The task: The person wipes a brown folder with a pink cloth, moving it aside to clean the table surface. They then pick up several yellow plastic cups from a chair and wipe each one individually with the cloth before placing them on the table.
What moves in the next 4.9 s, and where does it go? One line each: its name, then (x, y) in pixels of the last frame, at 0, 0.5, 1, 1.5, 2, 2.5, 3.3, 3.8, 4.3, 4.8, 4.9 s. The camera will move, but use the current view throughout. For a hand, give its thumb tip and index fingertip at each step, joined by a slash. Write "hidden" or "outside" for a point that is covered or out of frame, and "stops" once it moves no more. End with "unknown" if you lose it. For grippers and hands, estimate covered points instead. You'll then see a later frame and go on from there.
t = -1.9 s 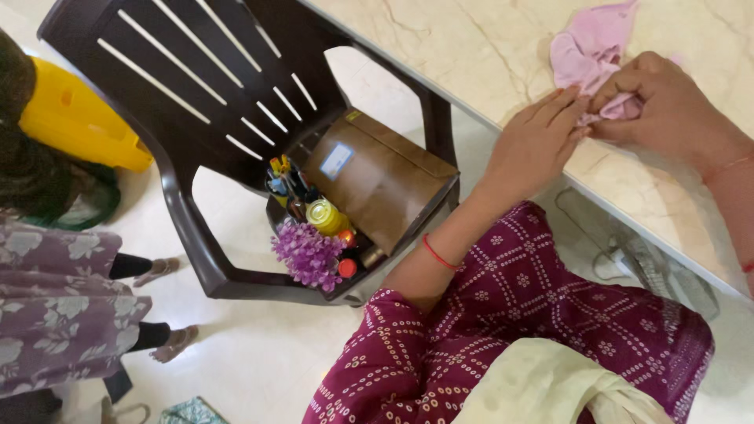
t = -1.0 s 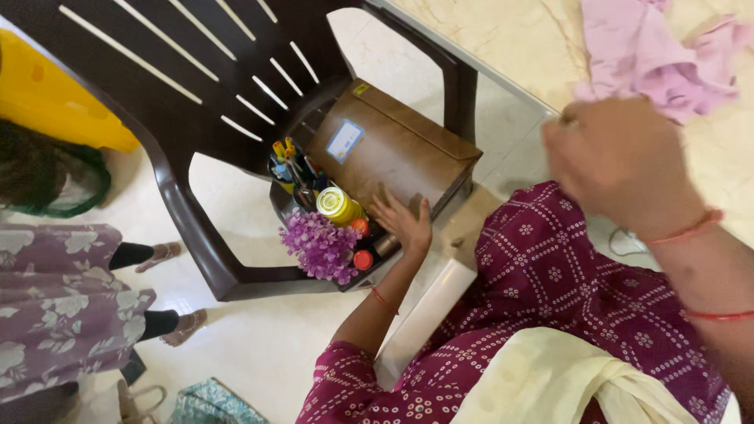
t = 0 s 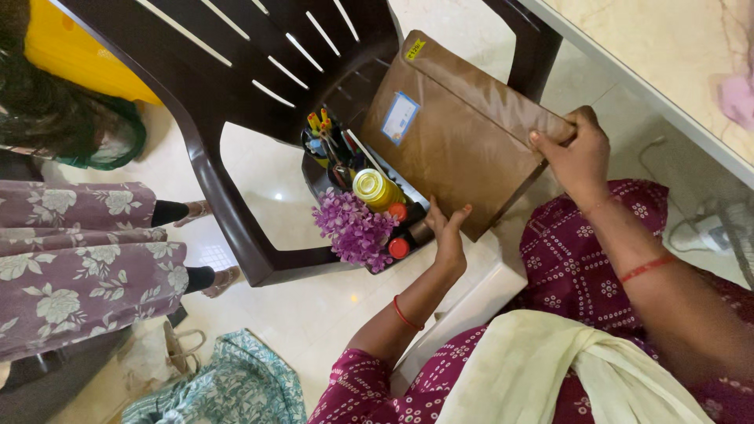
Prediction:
brown document folder: (459, 132) (457, 148) (399, 124) (463, 97) (607, 137) outside outside outside outside outside outside
pink cloth: (739, 97) (739, 97) (739, 97) outside outside outside outside outside outside outside outside
left hand: (465, 208)/(435, 192) (440, 199)/(470, 190) (393, 193)/(417, 176) (399, 150)/(418, 134) (508, 145)/(496, 104) (644, 95)/(666, 33) outside outside outside outside outside
right hand: (534, 135)/(564, 126) (501, 191)/(524, 185) (485, 253)/(512, 243) (634, 33)/outside outside outside outside outside outside outside outside

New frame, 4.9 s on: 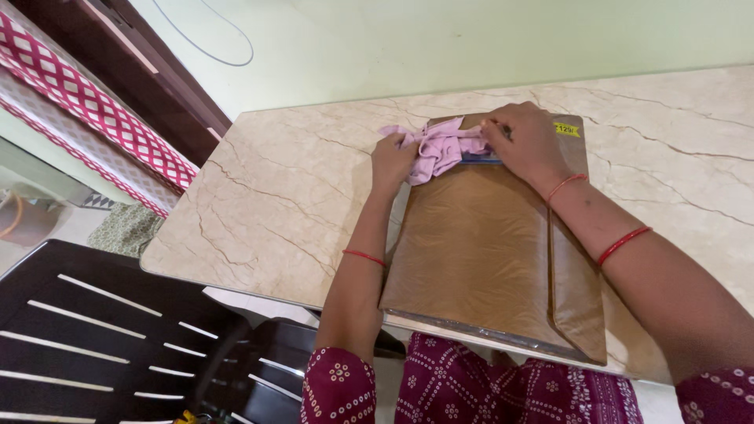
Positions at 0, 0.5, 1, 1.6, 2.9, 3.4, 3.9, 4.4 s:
brown document folder: (495, 233) (499, 221) (486, 205) (514, 223) (515, 208) (517, 214) (522, 220) (532, 216)
pink cloth: (438, 147) (514, 233) (490, 227) (514, 108) (614, 257) (427, 163) (402, 120) (399, 128)
left hand: (420, 144)/(410, 146) (504, 260)/(526, 228) (486, 287)/(501, 234) (533, 139)/(539, 115) (589, 302)/(636, 296) (415, 186)/(421, 160) (408, 125)/(403, 108) (424, 132)/(403, 102)
right hand: (484, 126)/(487, 125) (514, 101)/(510, 104) (571, 124)/(565, 129) (577, 123)/(565, 126) (565, 141)/(569, 105) (551, 140)/(550, 120) (563, 136)/(560, 121) (566, 132)/(562, 120)

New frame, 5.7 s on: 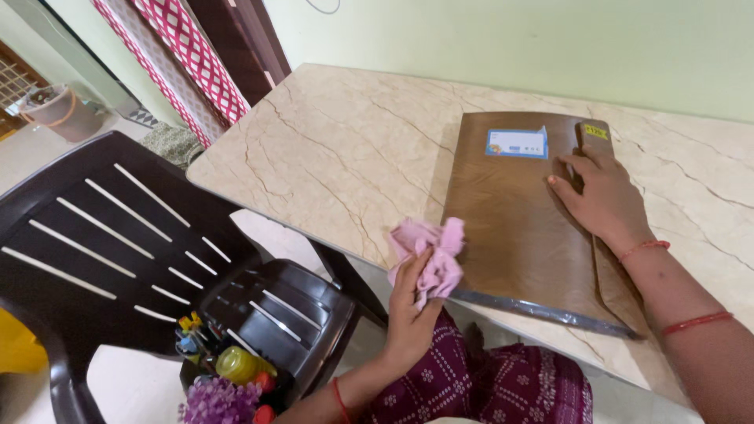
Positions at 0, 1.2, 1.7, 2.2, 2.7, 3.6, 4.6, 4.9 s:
brown document folder: (540, 214) (525, 199) (529, 198) (540, 213) (569, 221) (583, 232) (582, 226) (576, 230)
pink cloth: (429, 256) (537, 291) (389, 237) (442, 212) (455, 219) (429, 224) (430, 220) (474, 134)
left hand: (442, 295)/(432, 249) (567, 337)/(588, 322) (391, 247)/(396, 231) (461, 212)/(447, 181) (420, 184)/(417, 165) (432, 182)/(434, 196) (448, 168)/(444, 174) (486, 135)/(470, 149)
right hand: (553, 181)/(564, 159) (545, 180)/(555, 160) (547, 177)/(559, 153) (575, 188)/(606, 171) (566, 205)/(594, 185) (577, 199)/(563, 153) (681, 146)/(702, 159) (693, 173)/(710, 210)

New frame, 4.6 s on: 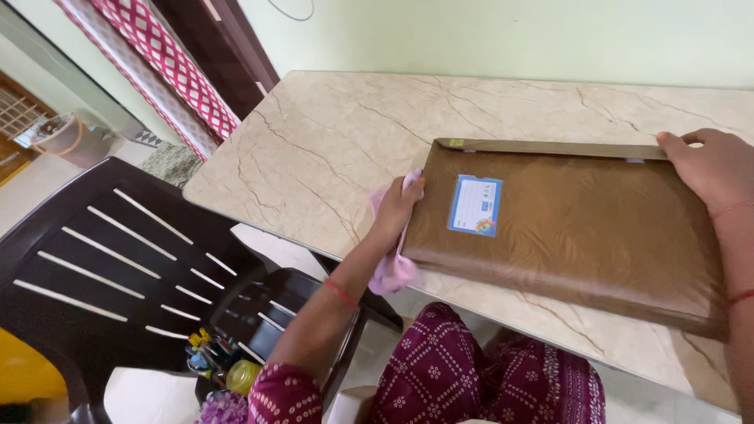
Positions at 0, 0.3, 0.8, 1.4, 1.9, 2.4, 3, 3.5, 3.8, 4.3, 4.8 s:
brown document folder: (563, 230) (560, 233) (567, 229) (591, 140) (584, 164) (570, 170) (559, 169) (560, 171) (558, 170) (542, 173) (573, 167)
pink cloth: (395, 241) (440, 146) (439, 144) (411, 105) (397, 176) (383, 202) (383, 202) (501, 173) (509, 176) (495, 160) (587, 214)
left hand: (421, 181)/(420, 186) (461, 141)/(449, 156) (459, 146)/(452, 143) (428, 119)/(405, 94) (413, 153)/(414, 122) (426, 180)/(432, 126) (419, 182)/(451, 140) (510, 221)/(535, 193) (513, 231)/(541, 181) (486, 184)/(482, 151) (510, 169)/(544, 160)
right hand: (661, 139)/(685, 150) (675, 167)/(698, 202) (683, 161)/(708, 177) outside (721, 202)/(714, 143) (725, 207)/(712, 173) (644, 214)/(656, 157) (632, 220)/(643, 171) (632, 221)/(643, 169) (622, 223)/(629, 171) (562, 215)/(565, 192)

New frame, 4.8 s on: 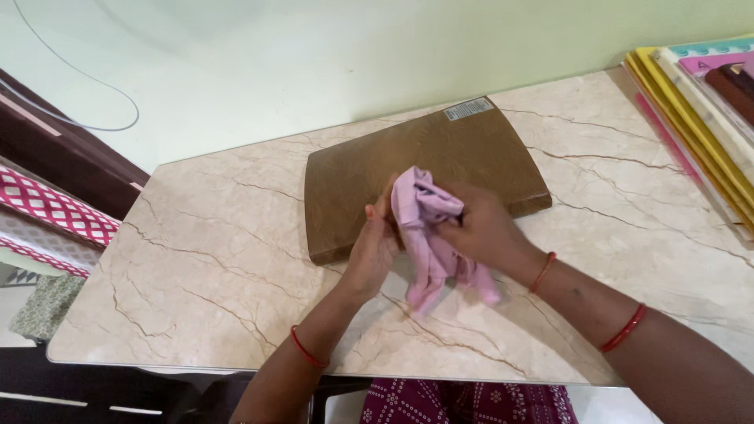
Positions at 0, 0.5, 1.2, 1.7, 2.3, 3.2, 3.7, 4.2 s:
brown document folder: (426, 179) (427, 178) (425, 181) (414, 183) (434, 230) (422, 226) (433, 222) (422, 226)
pink cloth: (434, 233) (436, 199) (427, 161) (454, 137) (462, 176) (470, 142) (554, 180) (608, 197)
left hand: (370, 204)/(401, 180) (322, 187)/(310, 175) (321, 189)/(311, 177) (321, 190)/(315, 179) (323, 189)/(325, 185) (330, 187)/(328, 175) (331, 187)/(329, 174) (322, 185)/(326, 178)
right hand: (434, 225)/(431, 202) (422, 225)/(420, 169) (430, 151)/(415, 120) (479, 133)/(482, 97) (473, 161)/(481, 135) (494, 143)/(482, 119) (531, 158)/(544, 161) (605, 183)/(596, 157)

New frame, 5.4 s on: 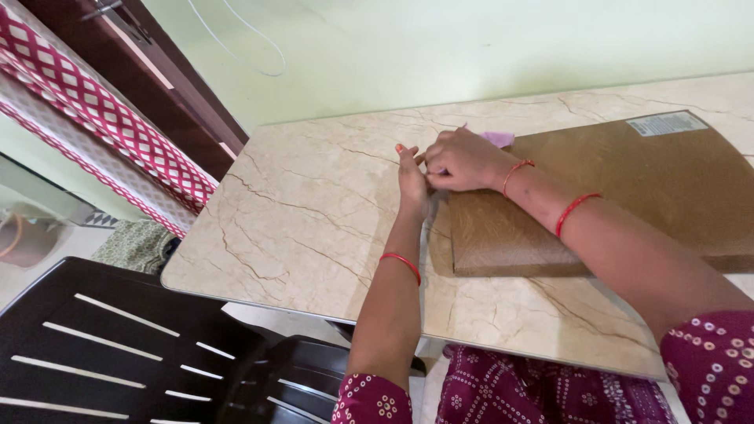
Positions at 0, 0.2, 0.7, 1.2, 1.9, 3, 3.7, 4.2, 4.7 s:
brown document folder: (601, 194) (601, 194) (601, 194) (601, 194) (604, 192) (614, 188) (613, 195) (611, 193) (586, 186)
pink cloth: (489, 140) (456, 213) (460, 156) (459, 222) (574, 131) (554, 161) (599, 131) (509, 245) (710, 126)
left hand: (396, 149)/(416, 149) (387, 146)/(410, 143) (394, 142)/(428, 143) (415, 147)/(435, 148) (455, 156)/(447, 150) (437, 139)/(445, 146) (442, 150)/(441, 154) (433, 147)/(443, 154) (468, 154)/(452, 136)
right hand: (428, 186)/(443, 184) (434, 282)/(457, 257) (432, 171)/(440, 153) (433, 199)/(433, 205) (563, 126)/(565, 111) (495, 217)/(483, 173) (531, 140)/(543, 134) (489, 278)/(459, 258) (717, 102)/(725, 97)

